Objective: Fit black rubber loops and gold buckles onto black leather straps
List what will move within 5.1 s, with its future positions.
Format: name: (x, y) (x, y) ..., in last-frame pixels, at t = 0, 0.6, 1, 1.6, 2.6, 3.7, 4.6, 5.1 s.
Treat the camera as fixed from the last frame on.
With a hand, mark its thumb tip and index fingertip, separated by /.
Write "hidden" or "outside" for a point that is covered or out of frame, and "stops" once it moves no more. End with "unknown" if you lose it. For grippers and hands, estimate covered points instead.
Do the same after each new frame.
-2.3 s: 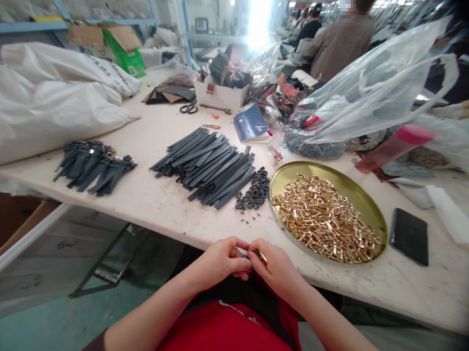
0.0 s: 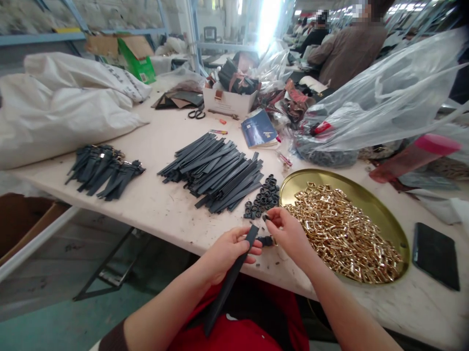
black leather strap: (232, 276) (251, 251) (259, 241) (251, 223) (248, 234) (258, 254) (259, 257) (265, 262)
gold buckle: hidden hidden hidden (272, 232) (261, 238) (262, 261) (259, 265) (255, 263)
black rubber loop: (265, 216) (268, 238) hidden hidden hidden hidden hidden hidden
left hand: (255, 243)/(256, 232) (258, 254)/(261, 244) (259, 242)/(258, 252) (262, 227)/(261, 233) (256, 237)/(253, 245) (262, 256)/(257, 263) (256, 262)/(255, 272) (265, 270)/(252, 274)
right hand: (266, 222)/(263, 217) (267, 242)/(266, 225) (289, 209)/(289, 213) (274, 232)/(271, 235) (263, 242)/(260, 234) (270, 248)/(265, 257) (260, 262)/(259, 260) (259, 267)/(263, 268)

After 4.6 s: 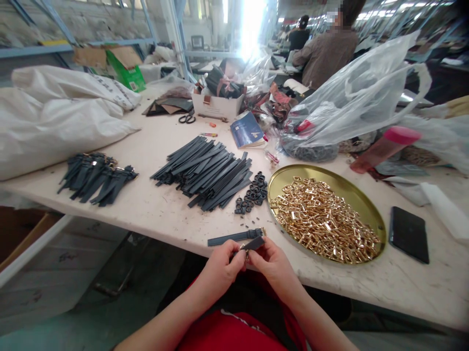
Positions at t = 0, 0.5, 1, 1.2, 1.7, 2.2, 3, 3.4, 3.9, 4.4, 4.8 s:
black leather strap: (248, 247) (252, 250) (242, 229) (240, 227) (239, 229) (237, 220) (240, 235) (236, 240) (241, 253) (247, 261) (248, 267)
gold buckle: (247, 253) (243, 252) hidden hidden hidden hidden (244, 235) (243, 237) (257, 240) (266, 262) (269, 265)
black rubber loop: hidden hidden hidden (263, 195) (259, 202) (261, 205) (249, 228) (245, 238) (247, 253) (246, 246) (245, 242)
left hand: (245, 251)/(244, 261) (252, 257)/(241, 262) (247, 229)/(244, 240) (244, 228)/(242, 238) (242, 228)/(240, 238) (240, 221)/(238, 230) (246, 237)/(249, 226) (243, 241)/(238, 235) (246, 255)/(246, 252) (252, 268)/(249, 259) (249, 273)/(249, 282)
right hand: (248, 251)/(248, 250) (246, 254)/(250, 256) (269, 198)/(267, 199) (262, 197)/(261, 198) (261, 200)/(265, 203) (260, 206)/(258, 209) (251, 223)/(249, 224) (251, 234)/(246, 235) (251, 244)/(256, 252) (251, 260)/(249, 263) (255, 258)/(247, 256)

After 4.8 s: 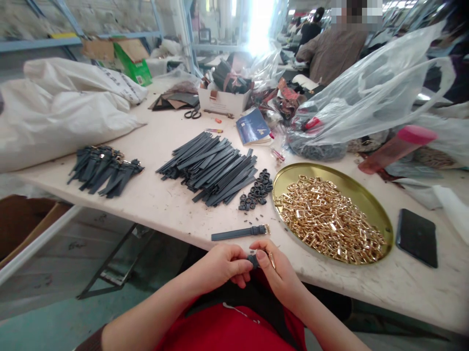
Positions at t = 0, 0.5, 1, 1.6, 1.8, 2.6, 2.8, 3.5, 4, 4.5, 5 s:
black leather strap: (251, 261) (233, 236) (234, 235) (250, 231) stops
black leather strap: hidden hidden hidden (170, 216) (212, 265) (232, 240) (228, 242) (222, 247) (232, 254) (231, 260) (244, 230)
gold buckle: (272, 260) (257, 227) (260, 228) (265, 229) stops
black rubber loop: (248, 237) (247, 233) (252, 232) (259, 231) stops
black rubber loop: hidden hidden hidden hidden hidden hidden hidden (259, 208) (257, 216) (261, 222) (258, 224)
left hand: (252, 267)/(251, 276) (232, 207)/(230, 209) (214, 200)/(211, 200) (186, 197)/(184, 194) (221, 233)/(232, 246) (244, 228)/(244, 234) (241, 220)/(243, 226) (238, 226)/(239, 231) (241, 233)/(249, 227) (248, 229)/(256, 234) (243, 223)/(254, 235)
right hand: (258, 253)/(250, 251) (251, 218)/(247, 219) (251, 219)/(248, 219) (257, 206)/(255, 206) (248, 207)/(250, 208) (256, 211)/(254, 218) (266, 205)/(263, 214) (261, 210)/(261, 212) (258, 216)/(261, 219) (263, 220)/(264, 219) (263, 220)/(261, 224)

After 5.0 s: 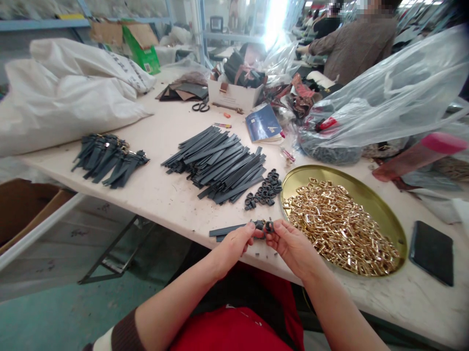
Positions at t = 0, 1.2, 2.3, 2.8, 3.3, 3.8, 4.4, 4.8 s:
black leather strap: (253, 232) (263, 255) (243, 242) (251, 233) (245, 249) (252, 233) (246, 240) (250, 236)
gold buckle: hidden hidden (265, 222) (263, 236) (261, 244) (262, 238) (260, 238) (258, 241)
black rubber loop: (269, 227) (276, 245) hidden hidden hidden hidden hidden hidden
left hand: (253, 225)/(262, 238) (263, 261)/(272, 254) (264, 220)/(260, 226) (259, 236)/(255, 242) (261, 236)/(259, 242) (260, 237)/(254, 242) (262, 236)/(257, 242) (258, 240)/(254, 245)
right hand: (274, 223)/(272, 228) (274, 249)/(273, 241) (266, 222)/(270, 230) (264, 237)/(265, 247) (265, 241)/(267, 253) (262, 243)/(267, 257) (262, 244)/(265, 256) (260, 250)/(260, 253)

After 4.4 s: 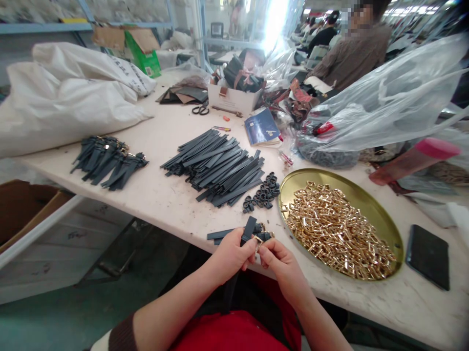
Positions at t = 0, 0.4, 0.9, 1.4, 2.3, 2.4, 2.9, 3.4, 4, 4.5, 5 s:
black leather strap: (243, 244) (248, 239) (237, 263) (256, 241) (260, 245) (260, 245) (258, 245) (255, 243) (258, 244) (261, 246) (261, 252)
gold buckle: (258, 242) (256, 244) (264, 240) (265, 243) (272, 246) (272, 247) hidden hidden (264, 253) hidden hidden
left hand: (259, 239)/(254, 245) (256, 244)/(251, 248) (254, 247)/(258, 249) (257, 250)/(261, 252) (262, 255)/(265, 260) (259, 256)/(264, 260) (254, 256)/(262, 260) (257, 249)/(258, 231) (257, 251)/(257, 240) (259, 256)/(256, 243) (264, 260)/(262, 269)
right hand: (259, 248)/(262, 260) (257, 253)/(258, 257) (268, 241)/(266, 234) (268, 232)/(267, 236) (275, 234)/(276, 240) (274, 234)/(275, 239) (273, 235)/(273, 238) (274, 235)/(270, 239) (267, 241)/(261, 242) (261, 247)/(257, 249) (261, 254)/(258, 256)

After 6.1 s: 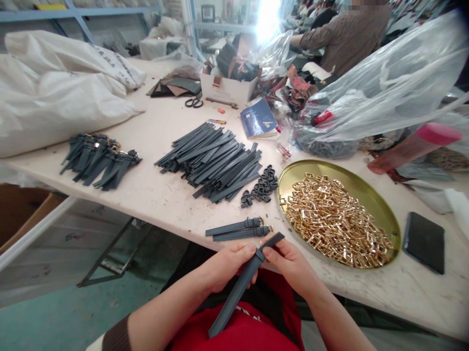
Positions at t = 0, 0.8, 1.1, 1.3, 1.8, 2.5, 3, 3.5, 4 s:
black leather strap: (243, 280) (262, 239) (257, 269) (262, 273) (253, 259) (262, 234) (254, 232) (247, 229) (245, 234)
gold buckle: hidden hidden hidden (263, 245) hidden hidden (265, 235) (260, 231) (257, 231)
black rubber loop: (260, 255) (259, 241) (263, 249) (266, 255) (260, 249) hidden hidden hidden hidden
left hand: (258, 245)/(260, 265) (257, 248)/(255, 246) (264, 248)/(268, 258) (264, 245)/(267, 264) (263, 242)/(267, 264) (260, 241)/(257, 252) (250, 235)/(251, 242) (251, 232)/(251, 240) (254, 230)/(253, 242)
right hand: (263, 249)/(261, 251) (262, 239)/(259, 239) (263, 244)/(258, 243) (268, 244)/(263, 245) (265, 242)/(264, 247) (259, 232)/(255, 234) (266, 232)/(262, 227) (266, 233)/(264, 234) (259, 237)/(260, 241)

